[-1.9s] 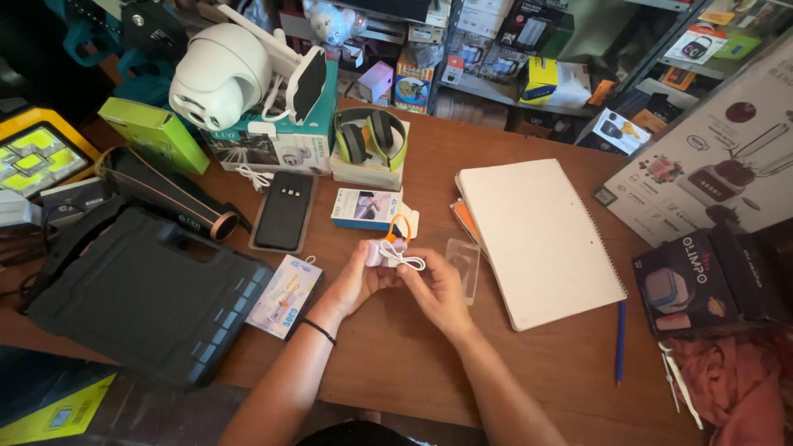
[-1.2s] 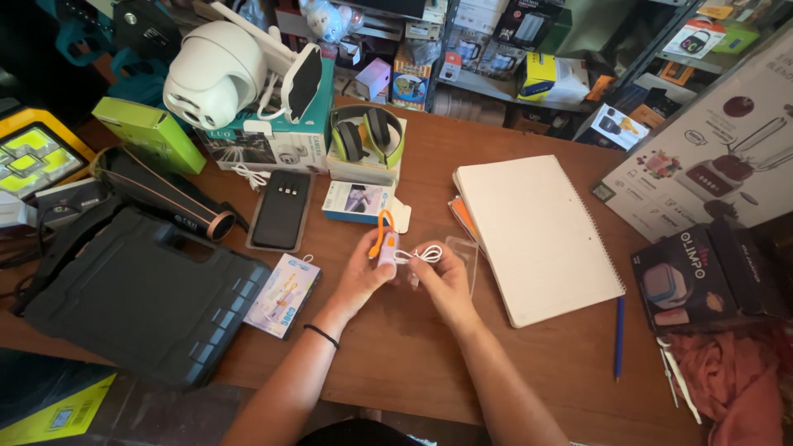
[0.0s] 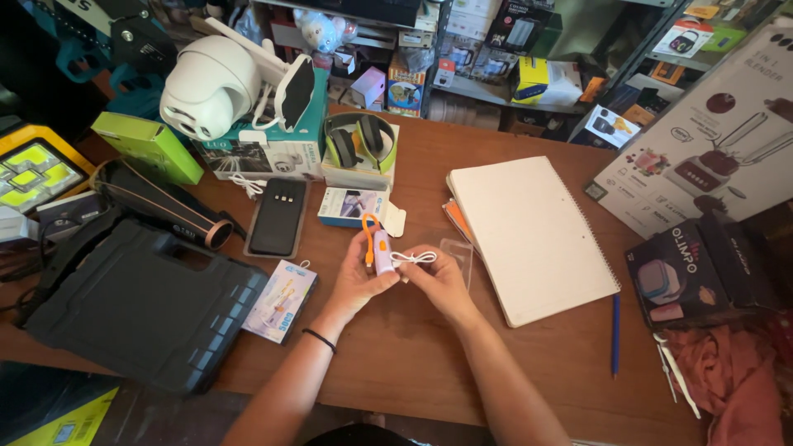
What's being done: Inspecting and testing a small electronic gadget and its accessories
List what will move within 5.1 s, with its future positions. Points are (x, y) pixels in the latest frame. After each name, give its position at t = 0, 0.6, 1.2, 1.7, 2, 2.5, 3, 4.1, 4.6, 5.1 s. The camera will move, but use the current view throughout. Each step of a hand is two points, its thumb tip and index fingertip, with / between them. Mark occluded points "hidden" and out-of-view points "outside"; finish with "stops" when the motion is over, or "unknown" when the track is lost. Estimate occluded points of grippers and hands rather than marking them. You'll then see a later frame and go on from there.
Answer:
lilac mini power bank with orange strap: (382, 253) (388, 248) (380, 248) (373, 251) (366, 250) (364, 259) (415, 248) (403, 260) stops
left hand: (398, 279)/(376, 229) (370, 254)/(373, 224) (391, 269)/(374, 226) (378, 261)/(374, 228) (337, 236)/(380, 236) (322, 242)/(388, 249) (394, 231)/(415, 240) (401, 236)/(422, 250) (402, 238)/(422, 251) (403, 242)/(422, 257)
right hand: (398, 267)/(400, 258) (412, 251)/(413, 243) (386, 277)/(393, 256) (388, 273)/(395, 269) (413, 250)/(416, 239) (389, 273)/(400, 241) (407, 265)/(426, 240) (408, 259)/(426, 248) (415, 259)/(428, 245) (422, 262)/(429, 246)

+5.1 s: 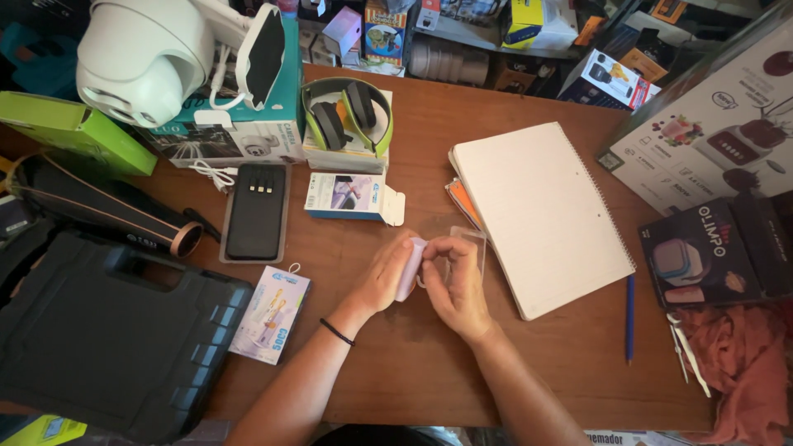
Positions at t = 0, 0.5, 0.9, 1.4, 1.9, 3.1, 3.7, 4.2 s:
lilac mini power bank with orange strap: (410, 268) (401, 256) (388, 251) (385, 247) (386, 251) (394, 257) (397, 260) (399, 265)
blue pen: (629, 317) (629, 317) (629, 317) (641, 319) (594, 302) (466, 248) (459, 252) (468, 228)
left hand: (406, 243)/(427, 256) (393, 226)/(418, 240) (381, 218)/(407, 230) (375, 215)/(408, 232) (378, 216)/(408, 236) (392, 222)/(424, 226) (397, 227)/(423, 232) (401, 229)/(425, 236)
right hand: (428, 264)/(436, 248) (419, 270)/(427, 253) (575, 226)/(609, 213) (641, 336)/(656, 330) (579, 310)/(587, 296) (421, 245)/(418, 238) (417, 245)/(416, 238) (430, 235)/(420, 237)

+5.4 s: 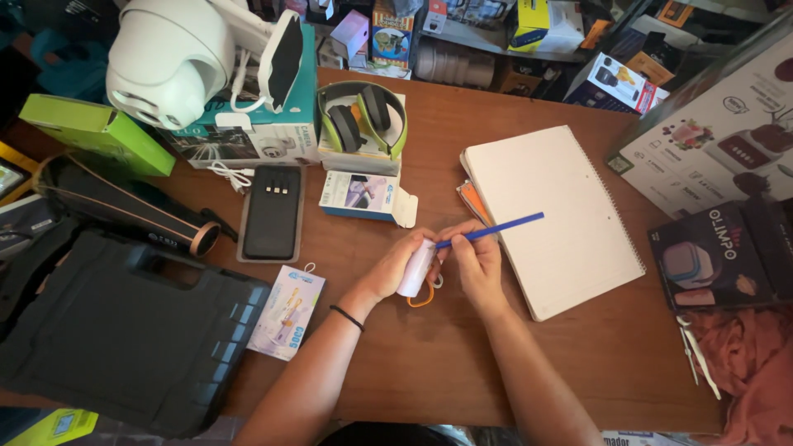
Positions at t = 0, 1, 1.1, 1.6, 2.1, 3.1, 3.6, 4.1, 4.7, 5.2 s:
lilac mini power bank with orange strap: (416, 268) (411, 258) (411, 256) (416, 263) (418, 266) (413, 249) (416, 250) (428, 239) (432, 256) (427, 234)
blue pen: (489, 230) (486, 255) (471, 258) (443, 264) (451, 266) (461, 270) (464, 272) (488, 265) (487, 262) (494, 285)
left hand: (420, 233)/(441, 241) (408, 222)/(438, 227) (407, 221)/(437, 227) (421, 224)/(433, 246) (420, 226)/(443, 230) (382, 223)/(421, 215) (386, 224)/(420, 216) (401, 227)/(414, 213) (424, 243)/(436, 242) (410, 235)/(429, 209)
right hand: (456, 235)/(443, 242) (439, 247)/(439, 240) (448, 237)/(438, 228) (411, 275)/(421, 230) (420, 255)/(423, 240) (419, 270)/(416, 251) (423, 271)/(417, 258) (450, 251)/(446, 231) (453, 246)/(450, 222) (464, 249)/(473, 236)

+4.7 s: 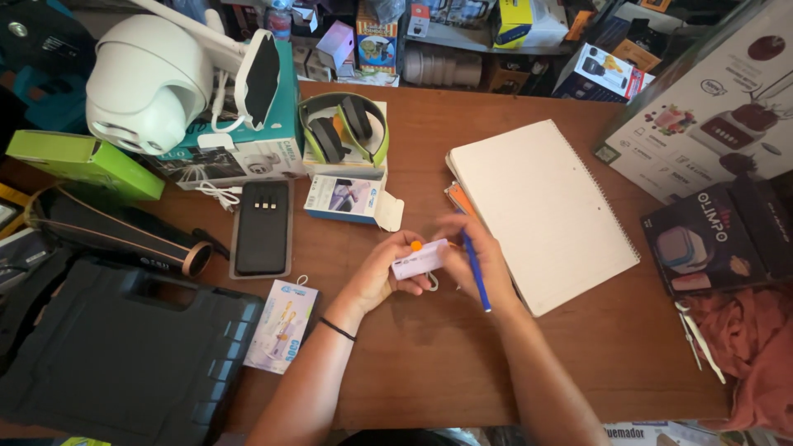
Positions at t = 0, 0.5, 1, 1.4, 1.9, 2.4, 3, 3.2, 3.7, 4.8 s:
lilac mini power bank with orange strap: (420, 260) (414, 239) stops
blue pen: (473, 263) (480, 285) (485, 279) (481, 281) (481, 278) (482, 276) (477, 282) (481, 277) (484, 274) (512, 228)
left hand: (412, 248)/(424, 246) (396, 241)/(414, 213) (398, 246)/(414, 214) (403, 244)/(414, 217) (409, 239)/(415, 216) (409, 239)/(414, 218) (409, 238)/(414, 218) (411, 238)/(415, 218) (414, 241)/(418, 220) (400, 232)/(417, 220)
right hand: (439, 249)/(435, 226) (448, 252)/(456, 238) (445, 252)/(445, 246) (442, 253)/(444, 247) (439, 250)/(439, 244) (442, 249)/(443, 244) (438, 251)/(440, 246) (439, 249)/(440, 242) (441, 250)/(444, 244) (476, 223)/(474, 224)

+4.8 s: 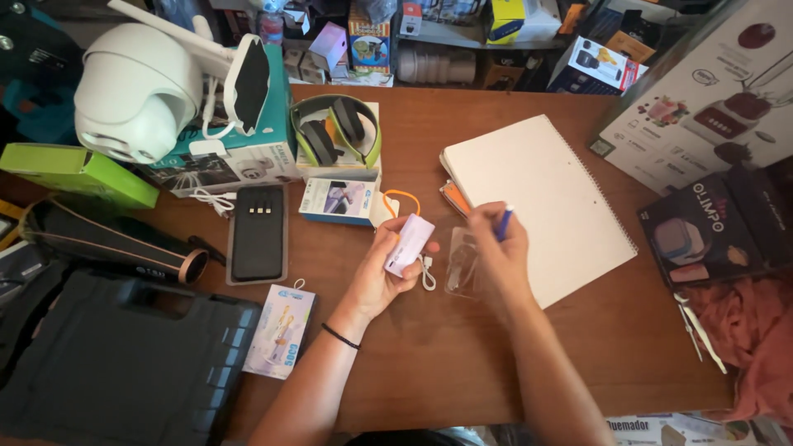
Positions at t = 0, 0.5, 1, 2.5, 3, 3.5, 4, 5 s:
lilac mini power bank with orange strap: (409, 245) (420, 255) (418, 252) (421, 240) (424, 244) (452, 224) (443, 249) (447, 286)
blue pen: (503, 225) (458, 237) (481, 224) (536, 200) stops
left hand: (393, 233)/(410, 220) (404, 240)/(420, 230) (397, 236)/(421, 223) (420, 247)/(401, 215) (396, 232)/(396, 211) (362, 228)/(372, 216) (396, 306)/(401, 284) (409, 316)/(376, 347)
right hand: (468, 221)/(466, 223) (416, 259)/(430, 229) (453, 223)/(445, 212) (440, 240)/(437, 230) (427, 260)/(432, 232) (468, 232)/(470, 209) (454, 248)/(454, 223) (459, 284)/(459, 258)

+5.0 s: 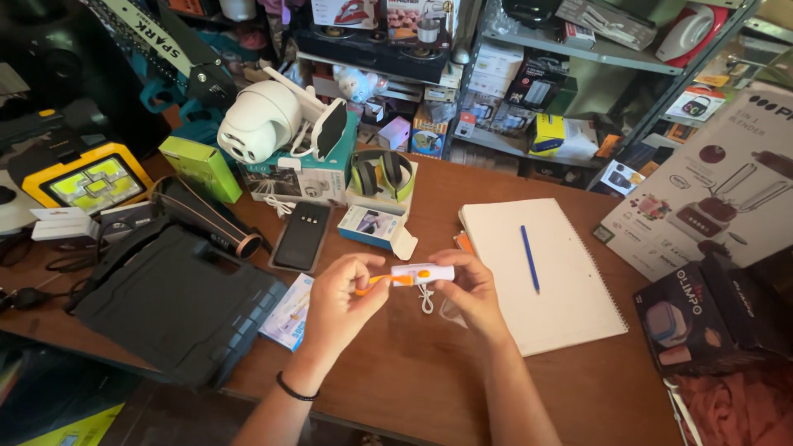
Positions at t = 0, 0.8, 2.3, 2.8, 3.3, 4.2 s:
left hand: (387, 282)/(357, 295) (403, 282)/(384, 273) (403, 281)/(386, 283) (396, 275)/(382, 280) (404, 282)/(387, 285) (409, 286)/(398, 264)

